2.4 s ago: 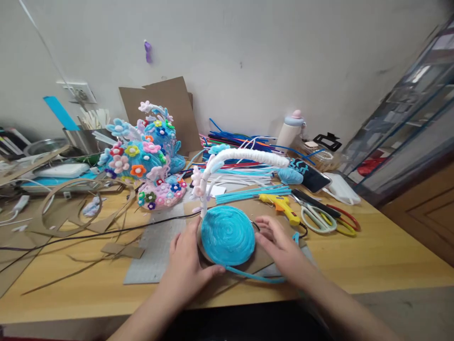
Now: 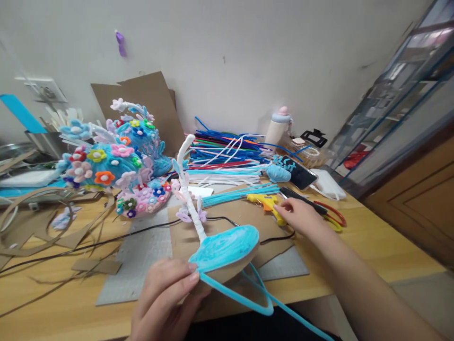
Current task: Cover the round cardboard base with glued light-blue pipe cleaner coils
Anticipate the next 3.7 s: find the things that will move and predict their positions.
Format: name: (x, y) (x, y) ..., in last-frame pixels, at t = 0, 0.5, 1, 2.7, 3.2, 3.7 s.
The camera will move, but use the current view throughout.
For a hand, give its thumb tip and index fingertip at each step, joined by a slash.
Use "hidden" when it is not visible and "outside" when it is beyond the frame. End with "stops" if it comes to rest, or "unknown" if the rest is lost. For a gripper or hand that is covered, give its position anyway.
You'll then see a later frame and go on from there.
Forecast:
round blue-coiled cardboard base with white stem: (224, 251) (227, 254) (234, 271) (233, 262) stops
yellow hot glue gun: (268, 205) (292, 189) (322, 231) (291, 258) (292, 258) (302, 255)
long light-blue pipe cleaner: (265, 311) (270, 317) (277, 331) (261, 333) outside outside
left hand: (195, 280)/(199, 278) (194, 287)/(201, 281) (202, 307)/(218, 300) (219, 309)/(235, 311) (220, 314)/(235, 316) (218, 306)/(234, 310)
right hand: (274, 205)/(276, 203) (285, 203)/(284, 204) (319, 246)/(300, 241) (293, 286)/(264, 250) (295, 293)/(261, 262) (297, 282)/(264, 255)

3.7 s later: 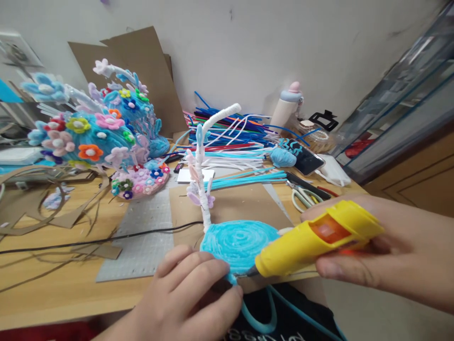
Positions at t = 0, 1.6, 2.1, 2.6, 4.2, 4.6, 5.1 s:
round blue-coiled cardboard base with white stem: (239, 246) (234, 238) (231, 235) (231, 235) (223, 233) (220, 233) (218, 232)
yellow hot glue gun: (318, 240) hidden (317, 298) (304, 298) (317, 287) (327, 281) (339, 268)
long light-blue pipe cleaner: (267, 328) (258, 317) (258, 314) (258, 312) (247, 305) (245, 304) (240, 303)
left hand: (222, 290)/(238, 293) (201, 260)/(221, 251) (201, 263)/(219, 249) (198, 261)/(218, 250) (190, 260)/(199, 248) (186, 259)/(194, 247) (184, 259)/(189, 245)

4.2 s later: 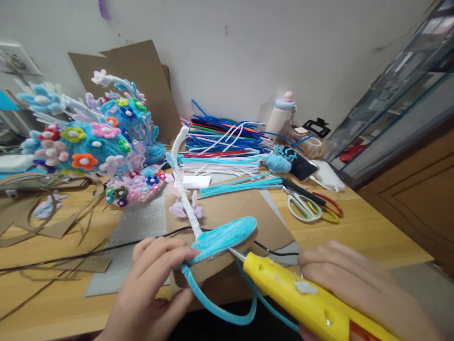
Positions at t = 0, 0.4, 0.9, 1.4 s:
yellow hot glue gun: (311, 299) (321, 293) (333, 278) (301, 302)
long light-blue pipe cleaner: (242, 320) (240, 319) (235, 317) (230, 318)
left hand: (184, 271)/(193, 259) (180, 270)/(188, 258) (178, 270)/(183, 255) (177, 270)/(181, 255)
right hand: (303, 329)/(306, 292) (300, 306)/(316, 299) (309, 281)/(323, 291) (281, 327)/(283, 284)

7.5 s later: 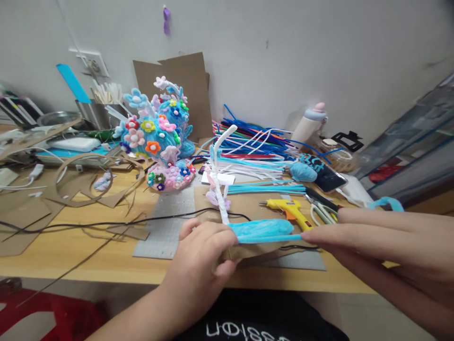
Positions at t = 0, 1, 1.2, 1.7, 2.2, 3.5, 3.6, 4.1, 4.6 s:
round blue-coiled cardboard base with white stem: (257, 233) (256, 231) (255, 230) (254, 232) (254, 234) (237, 235) (237, 236) (235, 237) (228, 237)
long light-blue pipe cleaner: hidden (291, 240) (290, 235) (287, 237) (286, 241) (316, 265) (315, 265) (306, 268) (304, 270)
left hand: (226, 251)/(238, 245) (221, 249)/(231, 244) (220, 249)/(229, 243) (214, 250)/(251, 251) (219, 257)/(250, 252) (201, 248)/(210, 225) (200, 247)/(209, 225) (191, 245)/(202, 227) (185, 243)/(195, 225)

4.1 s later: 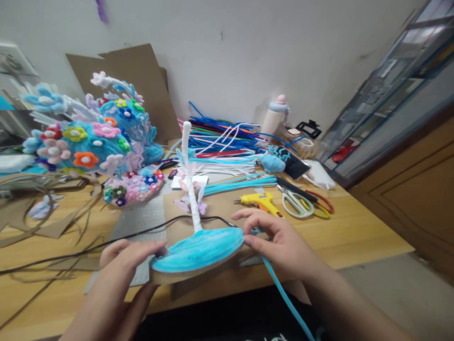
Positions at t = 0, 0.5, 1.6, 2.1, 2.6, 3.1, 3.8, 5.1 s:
round blue-coiled cardboard base with white stem: (199, 252) (192, 253) (187, 258) (182, 260) hidden hidden (167, 265) (165, 267)
long light-blue pipe cleaner: (271, 271) (269, 275) (257, 281) (252, 257) (226, 232) (255, 265) (227, 234) (239, 266)
left hand: (150, 271)/(160, 248) (144, 270)/(154, 246) (172, 269)/(184, 249) (153, 291)/(192, 276) unknown
right hand: (241, 236)/(247, 239) (237, 238)/(243, 235) (227, 247)/(224, 245) (244, 255)/(230, 225) (235, 221)/(224, 224) (278, 260)/(281, 273) (227, 236)/(237, 248) (219, 251)/(219, 255)

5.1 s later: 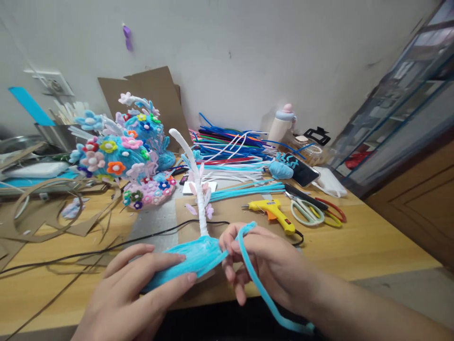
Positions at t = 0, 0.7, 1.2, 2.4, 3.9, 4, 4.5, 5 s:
long light-blue pipe cleaner: (248, 263) (261, 268) (248, 284) (242, 276) (222, 290) (219, 295) (238, 261) (214, 250)
left hand: (158, 282)/(189, 279) (155, 284)/(190, 281) (160, 289)/(193, 286) (148, 293)/(182, 281) (169, 275)/(181, 267) (166, 275)/(179, 272) (178, 278)/(189, 274) (172, 275)/(184, 271)
right hand: (230, 249)/(230, 253) (260, 255)/(262, 262) (258, 291)/(305, 334) (225, 246)/(224, 251) (201, 272)/(200, 263) (208, 274)/(204, 245) (233, 271)/(217, 270) (221, 243)/(219, 254)

